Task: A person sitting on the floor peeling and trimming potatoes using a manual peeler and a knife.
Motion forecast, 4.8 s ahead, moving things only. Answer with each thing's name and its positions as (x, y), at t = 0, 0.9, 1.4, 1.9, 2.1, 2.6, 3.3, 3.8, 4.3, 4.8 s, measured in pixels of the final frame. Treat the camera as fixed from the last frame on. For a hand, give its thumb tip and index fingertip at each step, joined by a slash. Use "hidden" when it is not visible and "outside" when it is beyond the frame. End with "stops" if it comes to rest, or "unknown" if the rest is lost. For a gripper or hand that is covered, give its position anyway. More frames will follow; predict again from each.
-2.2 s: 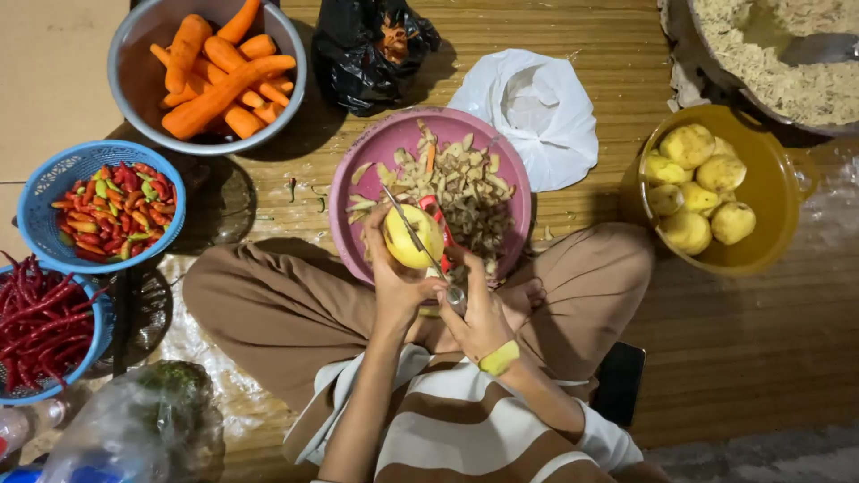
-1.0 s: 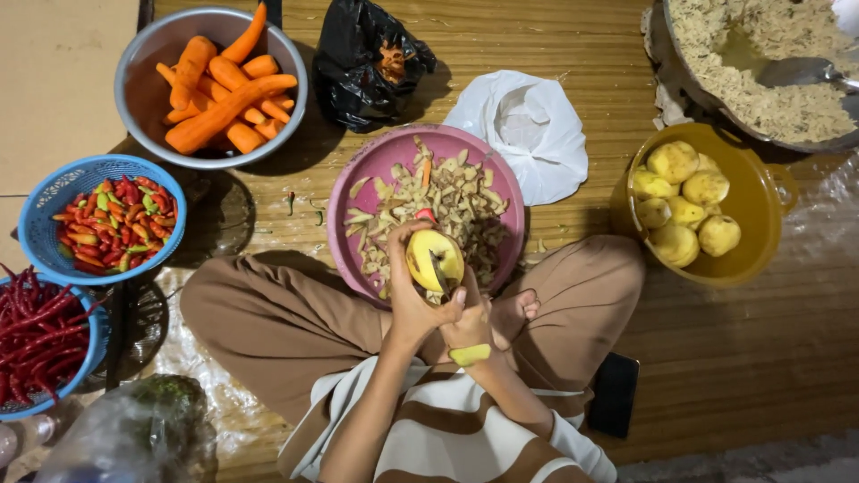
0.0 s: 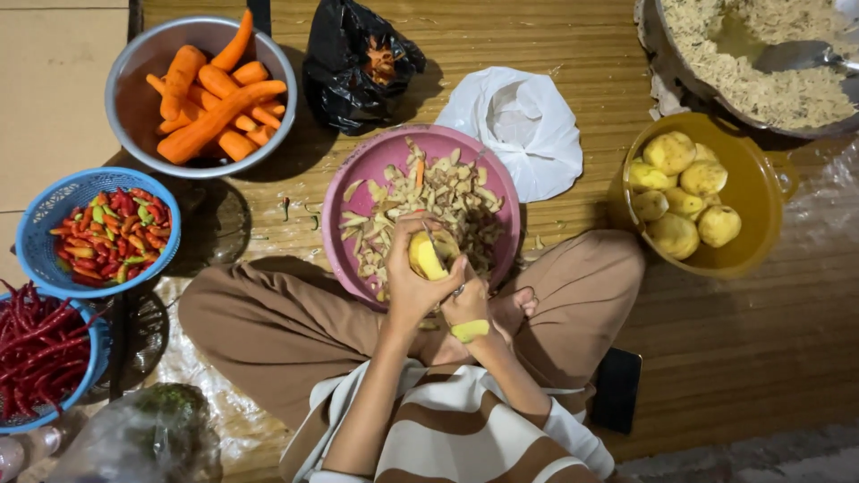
peeled yellow potato: (432, 255) (421, 253) (427, 266) (434, 265) (452, 260) (450, 273) (440, 239) (427, 228) (426, 234) (409, 238)
steel kitchen knife: (450, 272) (432, 267) (404, 270) (415, 269) (447, 261) (419, 276) (453, 220) (441, 211) (435, 226) (411, 231)
left hand: (462, 254)/(435, 228) (450, 266)/(424, 225) (447, 309)/(435, 240) (444, 305)/(440, 233) (485, 309)/(457, 223) (466, 331)/(451, 238) (466, 265)/(437, 213) (462, 238)/(422, 211) (465, 243)/(425, 220) (443, 241)/(415, 227)
right hand: (446, 284)/(452, 257) (436, 295)/(435, 278) (441, 328)/(442, 311) (456, 333)/(463, 320) (469, 328)/(469, 311) (467, 340)/(478, 322) (472, 273)/(481, 247) (455, 261)/(465, 236) (437, 287)/(443, 264) (437, 280)/(452, 252)

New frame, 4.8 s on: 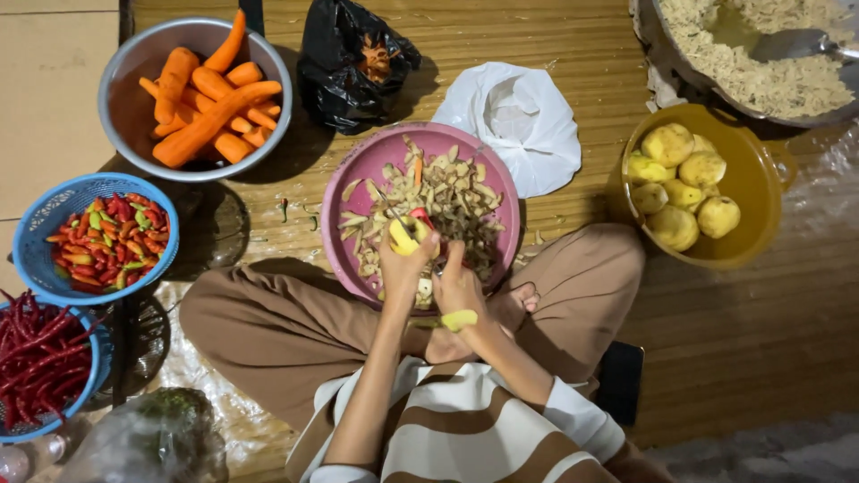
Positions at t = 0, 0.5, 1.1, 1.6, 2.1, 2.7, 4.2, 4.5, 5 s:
peeled yellow potato: (405, 236) (408, 240) (421, 250) (421, 259) (423, 262) (430, 261) (434, 280) (433, 284) (432, 291)
steel kitchen knife: (408, 229) (413, 239) (424, 234) (424, 245) (430, 261) (435, 264) (516, 240) (534, 240) (550, 235)
left hand: (440, 239)/(412, 225) (443, 246)/(413, 230) (456, 267)/(421, 235) (451, 278)/(424, 242) (448, 285)/(425, 240) (449, 288)/(430, 241) (416, 304)/(440, 228) (410, 312)/(440, 239) (400, 319)/(440, 254)
right hand: (435, 278)/(450, 250) (440, 277)/(458, 240) (426, 290)/(437, 268) (431, 298)/(435, 262) (434, 299)/(440, 256) (449, 304)/(455, 254) (489, 290)/(490, 258) (493, 290)/(489, 279) (506, 276)/(494, 280)

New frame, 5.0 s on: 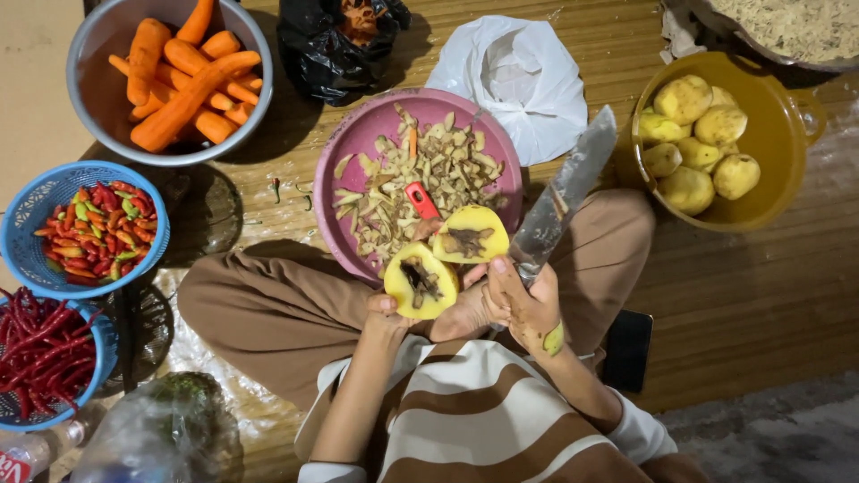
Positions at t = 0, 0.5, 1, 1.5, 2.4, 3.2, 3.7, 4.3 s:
peeled yellow potato: (421, 282) (422, 302) (418, 297) (399, 257) (380, 244) (386, 245) (397, 244) (399, 245)
steel kitchen knife: (550, 215) (574, 228) (575, 229) (503, 207) (387, 281) (390, 267) (396, 265) (402, 255)
potato half with dark core: (471, 236) (481, 273) (480, 274) (463, 231) (477, 247) stops
left hand: (387, 312)/(429, 240) (380, 314)/(430, 250) (383, 309)/(439, 255) (369, 251)/(389, 236) (386, 265)/(350, 223) (401, 270)/(359, 208) (404, 265)/(364, 206) (438, 254)/(376, 207)
right hand: (503, 260)/(490, 264) (512, 280)/(507, 279) (512, 285)/(508, 274) (479, 230)/(487, 218) (405, 308)/(418, 281) (425, 297)/(441, 263) (433, 291)/(447, 256) (435, 291)/(450, 253)

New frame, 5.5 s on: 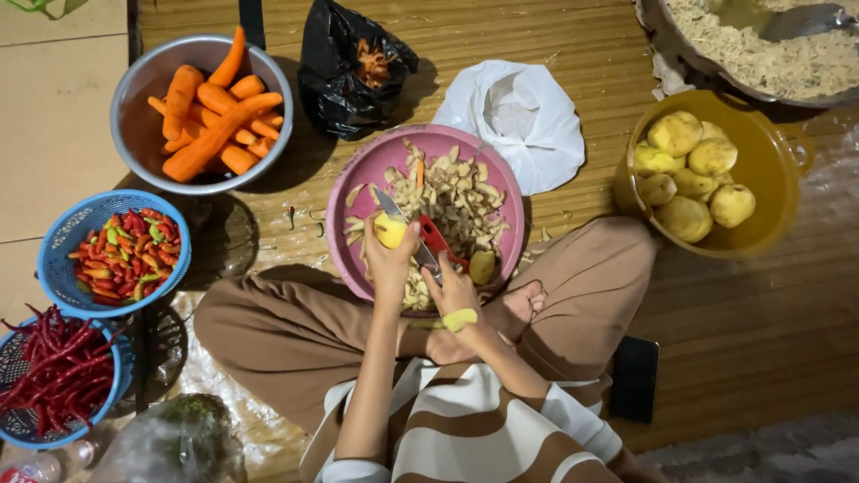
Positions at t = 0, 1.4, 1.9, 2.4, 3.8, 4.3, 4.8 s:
peeled yellow potato: (391, 231) (423, 246) (403, 233) (401, 258) (393, 254) (390, 251) (413, 248)
steel kitchen knife: (415, 239) (465, 227) (493, 214) (443, 278) (402, 285) (398, 276) (406, 271)
left hand: (423, 224)/(387, 214) (385, 220)/(419, 211) (365, 222)/(398, 216) (370, 223)/(408, 222) (410, 290)/(385, 224) (412, 271)/(394, 226) (401, 269)/(411, 218)
right hand: (423, 272)/(437, 255) (455, 264)/(461, 261) (475, 248)/(481, 251) (444, 298)/(448, 283) (431, 305)/(441, 283) (430, 297)/(438, 271) (436, 297)/(443, 277)

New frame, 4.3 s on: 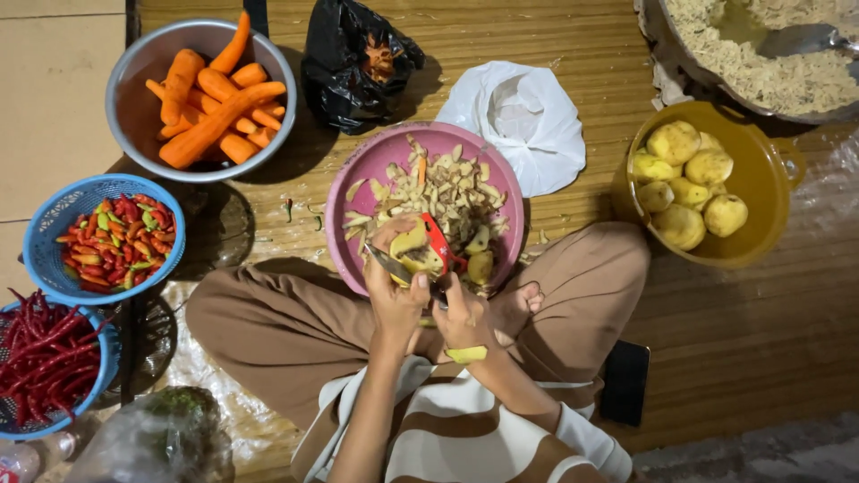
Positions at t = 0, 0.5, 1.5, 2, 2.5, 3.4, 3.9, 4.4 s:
peeled yellow potato: (407, 250) (428, 248) (399, 255) (398, 250) (399, 253) (393, 263) (412, 264) (396, 261)
steel kitchen knife: (405, 275) (413, 270) (412, 264) (407, 258) (411, 241) (404, 286) (405, 267) (396, 295)
left hand: (430, 270)/(411, 224) (419, 268)/(426, 217) (347, 229)/(392, 215) (347, 239)/(369, 224) (351, 249)/(381, 241) (344, 234)/(383, 236) (356, 252)/(404, 231) (334, 271)/(392, 233)
right hand: (436, 297)/(446, 272) (442, 297)/(451, 278) (421, 287)/(432, 261) (421, 281)/(429, 266) (433, 268)/(439, 251) (425, 309)/(435, 289) (420, 314)/(433, 290) (416, 312)/(425, 302)

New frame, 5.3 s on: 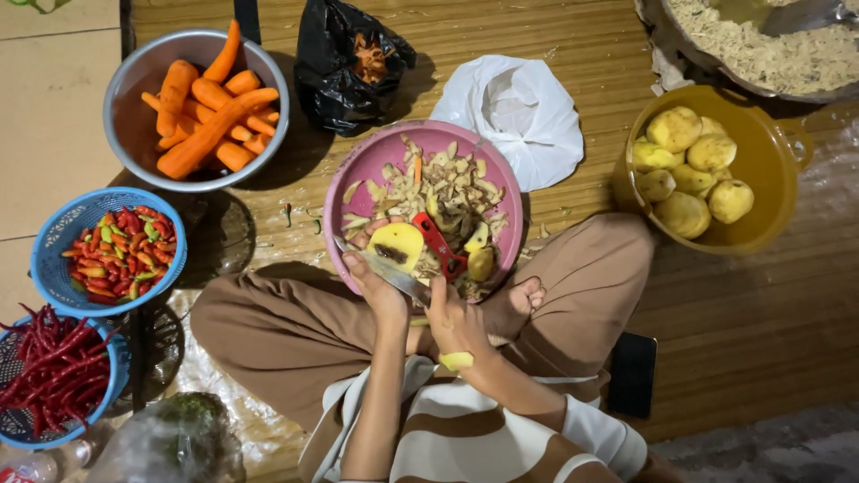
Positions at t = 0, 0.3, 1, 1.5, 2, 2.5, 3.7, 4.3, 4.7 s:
peeled yellow potato: (396, 247) (394, 245) (395, 240) (384, 260) (402, 241) (388, 248) (408, 252) (428, 252) (393, 256)
steel kitchen knife: (400, 279) (397, 273) (396, 265) (398, 272) (429, 231) (418, 249) (418, 250) (418, 256) (448, 219)
left hand: (339, 254)/(378, 226) (344, 245)/(385, 221) (348, 240)/(384, 217) (310, 231)/(375, 224) (358, 233)/(385, 228) (337, 228)/(369, 221) (371, 245)/(395, 233) (387, 251)/(409, 247) (349, 246)/(380, 233)
right hand: (428, 307)/(439, 279) (431, 298)/(438, 271) (441, 285)/(437, 265) (423, 298)/(426, 268) (433, 270)/(455, 244) (434, 289)/(436, 267) (425, 280)/(426, 267) (434, 268)/(429, 292) (457, 245)/(472, 237)

